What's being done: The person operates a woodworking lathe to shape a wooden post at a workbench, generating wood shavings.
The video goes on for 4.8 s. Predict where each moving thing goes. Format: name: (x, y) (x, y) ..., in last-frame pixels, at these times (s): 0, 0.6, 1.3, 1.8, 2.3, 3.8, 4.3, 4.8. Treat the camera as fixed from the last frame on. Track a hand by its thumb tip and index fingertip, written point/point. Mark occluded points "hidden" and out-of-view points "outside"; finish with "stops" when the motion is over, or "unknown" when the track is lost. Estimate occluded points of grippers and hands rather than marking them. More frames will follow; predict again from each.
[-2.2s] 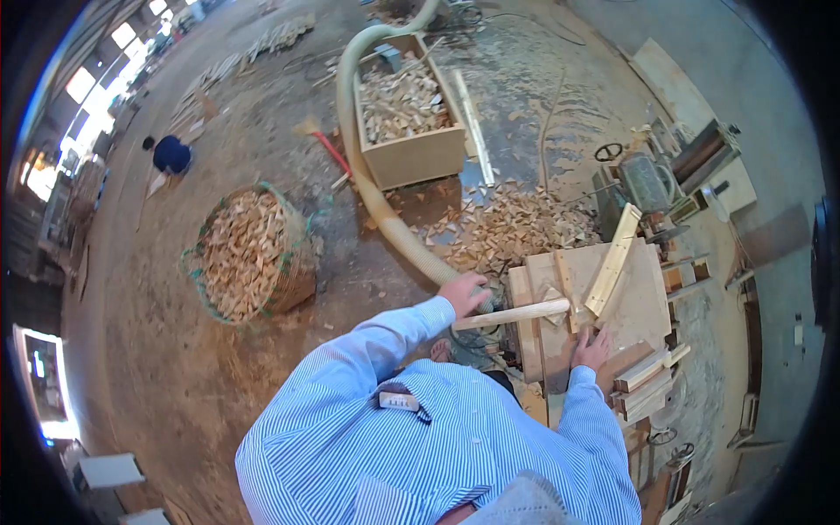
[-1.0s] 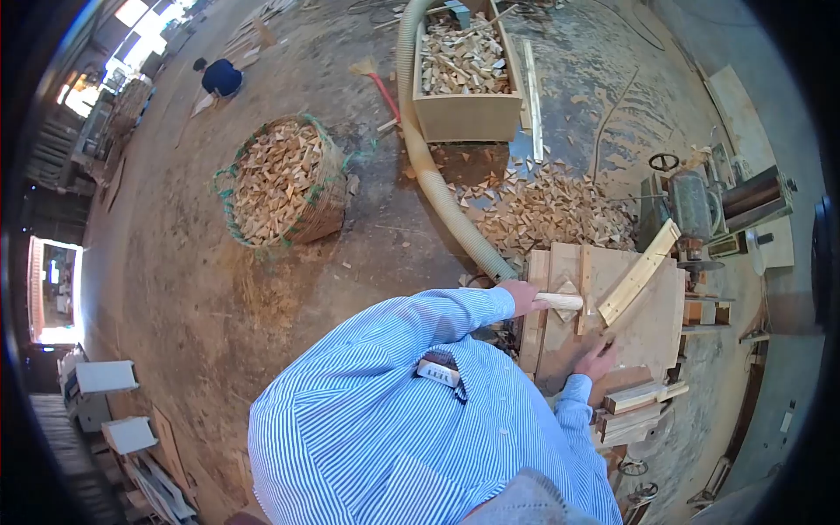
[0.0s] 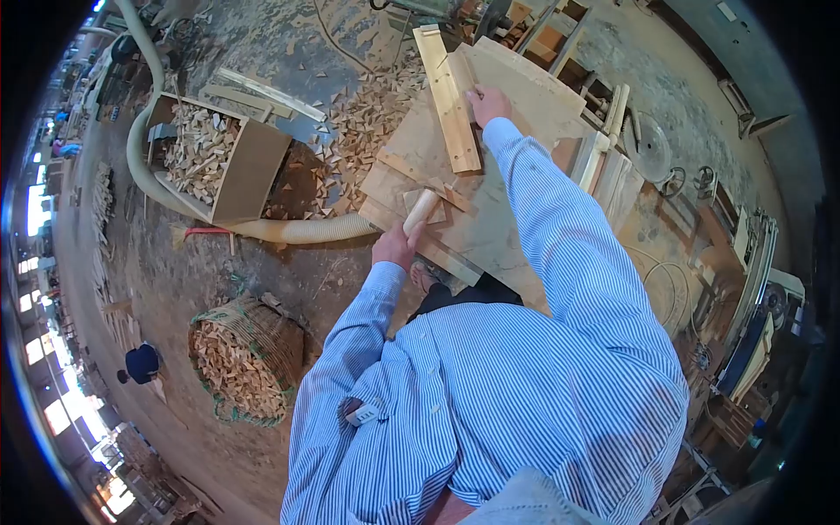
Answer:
plywood sliding saw table with handle and angled fence: (479, 164) (481, 154) (507, 115) (516, 102) (508, 121) (515, 103) (508, 116) (494, 133)
short wooden strip: (465, 84) (465, 70) (488, 40) (500, 31) (508, 41) (497, 28) (491, 35) (482, 48)
left hand: (421, 226)/(401, 235) (428, 217)/(406, 226) (458, 170)/(433, 182) (468, 150)/(444, 162) (454, 175)/(428, 177) (468, 154)/(443, 166) (457, 172)/(431, 181) (443, 192)/(421, 203)
right hand: (467, 93)/(475, 87) (469, 75)/(476, 71) (491, 46)/(497, 44) (500, 34)/(505, 32) (506, 56)/(514, 51) (498, 32)/(503, 31) (496, 45)/(502, 39) (479, 60)/(488, 70)

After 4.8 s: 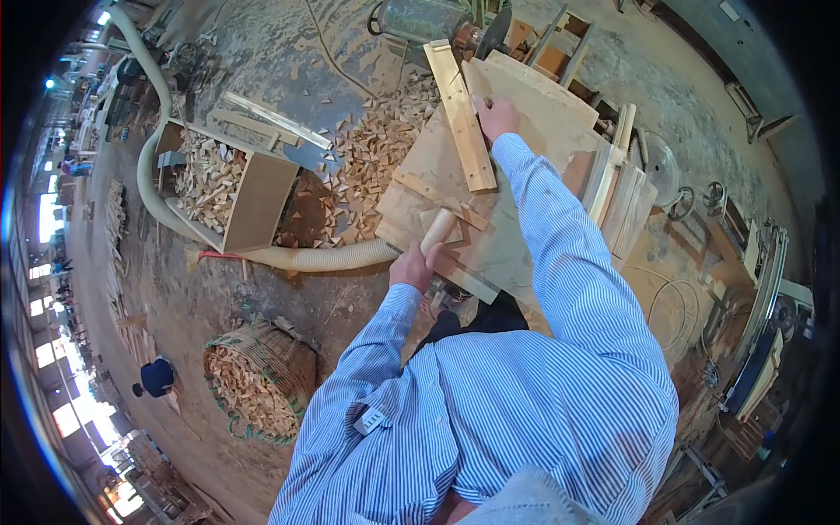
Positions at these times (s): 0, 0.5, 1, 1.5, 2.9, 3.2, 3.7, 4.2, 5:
plywood sliding saw table with handle and angled fence: (491, 181) (487, 184) (492, 177) (508, 147) (487, 184) (496, 169) (509, 145) (510, 148) (498, 184)
short wooden strip: (478, 87) (472, 89) (473, 74) (489, 52) (466, 73) (471, 69) (486, 49) (496, 56) hidden
left hand: (440, 245)/(420, 253) (437, 249)/(417, 256) (442, 244)/(421, 252) (463, 209)/(440, 219) (437, 251)/(416, 259) unknown
right hand: (474, 100)/(485, 109) (477, 101)/(482, 100) (475, 82)/(480, 79) (490, 59)/(495, 57) (468, 78)/(473, 82) (472, 71)/(478, 78) (486, 49)/(492, 55) (493, 63)/(501, 65) (315, 170)/(317, 135)

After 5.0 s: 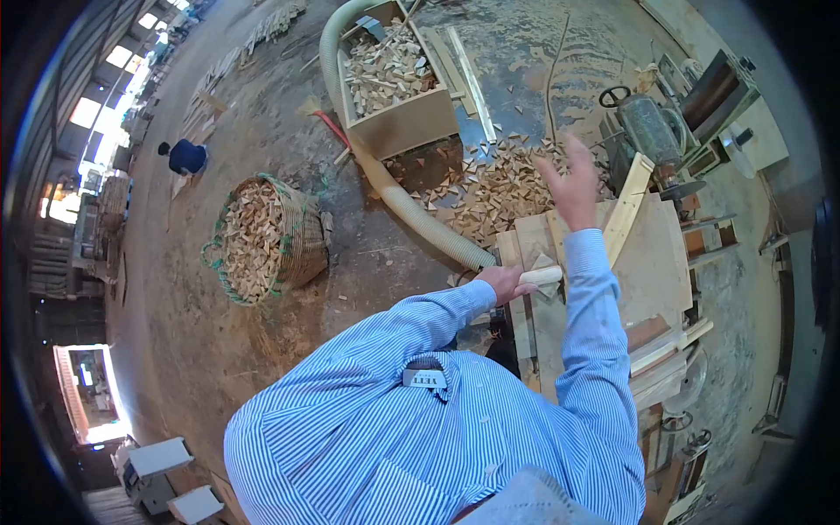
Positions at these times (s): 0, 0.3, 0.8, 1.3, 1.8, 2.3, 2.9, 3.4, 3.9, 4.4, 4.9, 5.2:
plywood sliding saw table with handle and angled fence: (614, 286) (586, 291) (586, 303) (585, 301) (588, 302) (583, 290) (585, 284) (609, 280) (635, 275) (631, 276) (606, 281) (604, 280)
short wooden strip: hidden hidden (651, 382) (650, 383) (686, 370) (630, 231) (630, 217) (649, 214) (672, 213) (673, 220) (648, 218) (648, 210)
left hand: (534, 287)/(515, 279) (517, 291)/(499, 285) (514, 294)/(496, 282) (512, 293)/(495, 280) (514, 293)/(496, 281) (511, 293)/(491, 282) (516, 292)/(494, 283) (544, 286)/(522, 278) (580, 276)/(557, 268) (573, 278)/(553, 267) (542, 286)/(521, 277) (537, 287)/(517, 278)
right hand: (547, 159)/(567, 141) (545, 253)/(566, 239) (641, 378)/(661, 392) (632, 388)/(652, 404) (655, 379)/(667, 389) (624, 238)/(631, 243) (624, 225)/(632, 227) (645, 221)/(648, 222) (669, 216)/(672, 217) (668, 233)/(676, 231) (642, 228)/(646, 229) (645, 215)/(650, 217)

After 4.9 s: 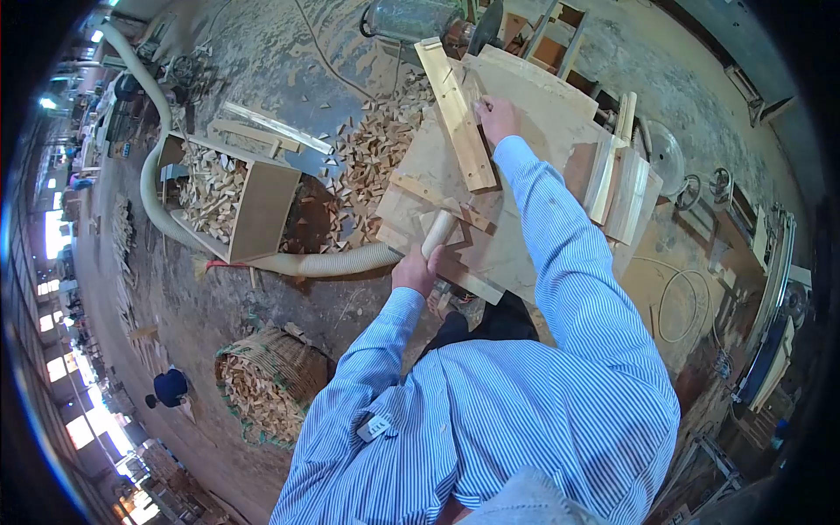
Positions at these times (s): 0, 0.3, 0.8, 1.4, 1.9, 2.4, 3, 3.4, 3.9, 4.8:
plywood sliding saw table with handle and angled fence: (491, 181) (487, 181) (503, 154) (521, 136) (501, 165) (486, 176) (510, 140) (520, 134) (501, 161) (492, 158)
short wooden strip: (472, 89) (467, 82) (477, 66) (489, 54) (485, 80) (465, 74) (481, 53) (487, 50) (482, 73) (467, 60)
left hand: (440, 248)/(421, 256) (439, 252)/(419, 260) (451, 228)/(431, 238) (464, 206)/(441, 217) (447, 234)/(428, 242) (441, 250)/(421, 259) (459, 215)/(437, 224) (464, 205)/(441, 216) (449, 233)/(428, 242) (446, 237)/(426, 248)
right hand: (476, 103)/(482, 99) (468, 90)/(475, 85) (477, 74)/(482, 71) (490, 62)/(495, 58) (492, 94)/(498, 90) (466, 83)/(471, 80) (481, 59)/(485, 59) (488, 56)/(496, 51) (487, 83)/(494, 87) (468, 64)/(473, 70)

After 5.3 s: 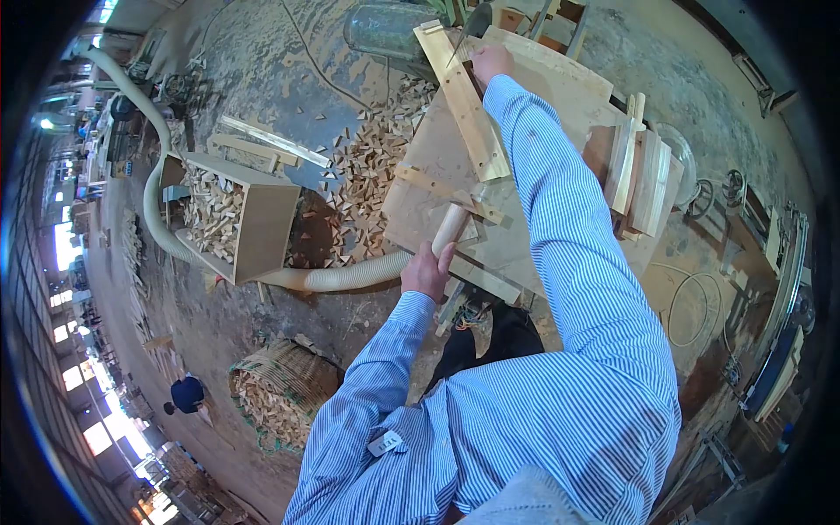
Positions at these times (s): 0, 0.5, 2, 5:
plywood sliding saw table with handle and angled fence: (499, 165) (492, 183) (470, 250) (470, 250)
short wooden strip: (467, 51) (472, 78) hidden hidden
left hand: (451, 247)/(430, 257) (447, 255)/(428, 261) (382, 393)/(389, 396) unknown
right hand: (470, 49)/(478, 57) (465, 85)/(483, 84) (347, 357)/(352, 345) unknown

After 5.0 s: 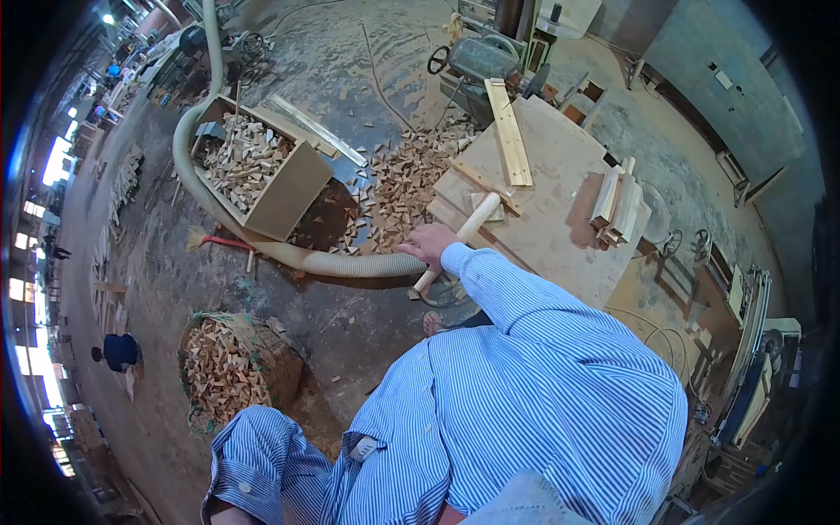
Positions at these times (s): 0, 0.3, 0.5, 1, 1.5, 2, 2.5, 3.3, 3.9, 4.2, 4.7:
short brown wooden strip: hidden hidden hidden hidden hidden hidden (628, 198) (544, 207) (530, 203) stops

